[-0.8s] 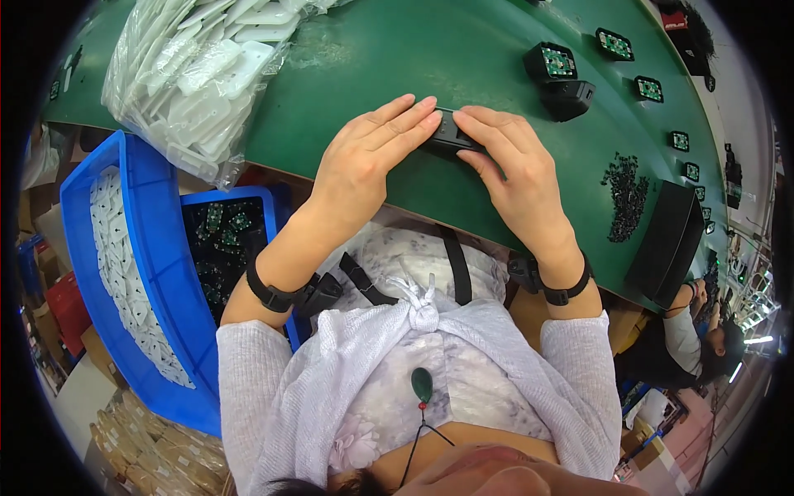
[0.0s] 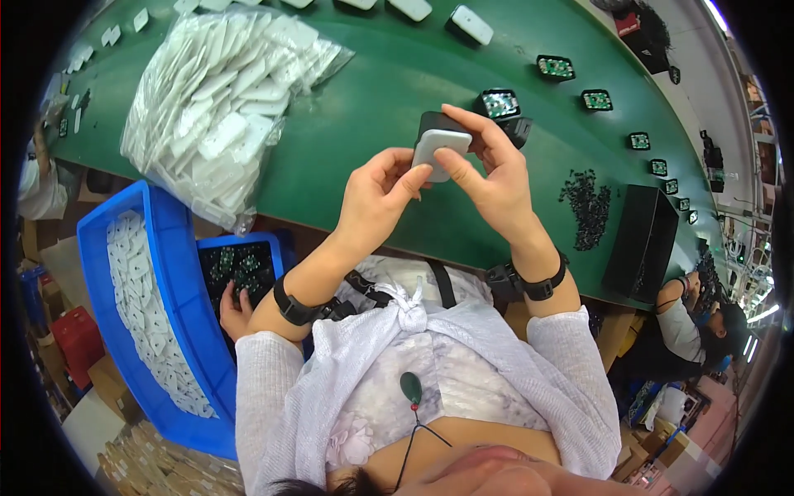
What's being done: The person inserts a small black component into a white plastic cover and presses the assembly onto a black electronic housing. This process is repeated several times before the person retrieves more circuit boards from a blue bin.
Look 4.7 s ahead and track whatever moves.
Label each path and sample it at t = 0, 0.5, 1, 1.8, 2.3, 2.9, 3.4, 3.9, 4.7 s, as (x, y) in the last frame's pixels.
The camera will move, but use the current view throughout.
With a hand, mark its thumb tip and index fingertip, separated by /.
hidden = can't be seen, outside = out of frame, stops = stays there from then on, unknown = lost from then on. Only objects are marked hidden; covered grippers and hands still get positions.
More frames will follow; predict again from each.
black housing with white cover: (440, 146) (513, 58) (510, 44) (510, 44) (510, 44) (493, 46) (501, 27) (500, 23) (443, 5)
black housing with white cover: (470, 26) (470, 26) (470, 26) (429, 162) (439, 171) stops
left hand: (425, 165)/(424, 158) (409, 106)/(413, 96) (408, 89)/(414, 86) (399, 179)/(411, 136) (434, 84)/(438, 48) (478, 45)/(472, 32) (483, 26)/(477, 15) (481, 28)/(470, 8) (333, 75)/(323, 49)
right hand: (438, 156)/(444, 109) (508, 61)/(505, 42) (487, 33)/(494, 13) (423, 184)/(431, 142) (505, 59)/(519, 31) (486, 63)/(492, 30) (500, 36)/(495, 17) (490, 28)/(481, 20) (436, 4)/(439, 3)

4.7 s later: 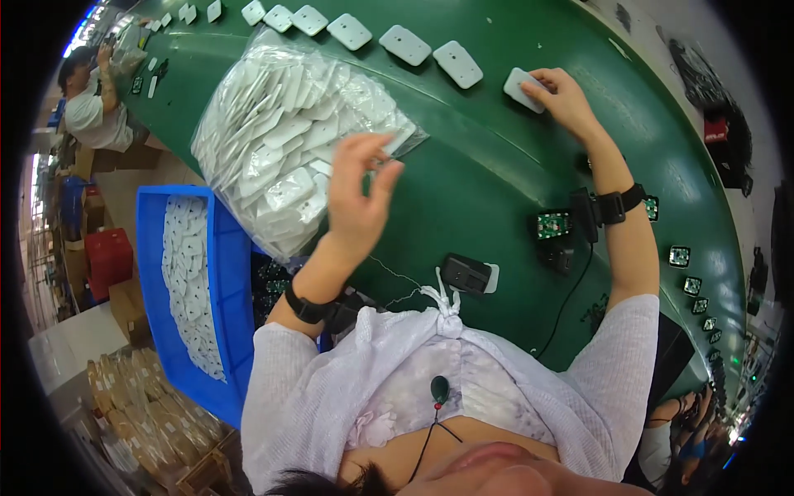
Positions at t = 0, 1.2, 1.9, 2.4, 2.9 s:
black housing with white cover: (526, 91) (511, 78) stops
white plastic cover: hidden (377, 159) (505, 226) (523, 215) (520, 236)
small black component: hidden hidden (569, 272) (553, 257) (532, 237)
left hand: (395, 165)/(389, 138) (358, 164)/(360, 149) (489, 220)/(506, 212) (510, 229)/(532, 222) (504, 229)/(516, 200)
right hand: (521, 82)/(525, 77) (599, 291)/(611, 289) (582, 268)/(584, 262) (533, 235)/(541, 214) (543, 247)/(552, 244)

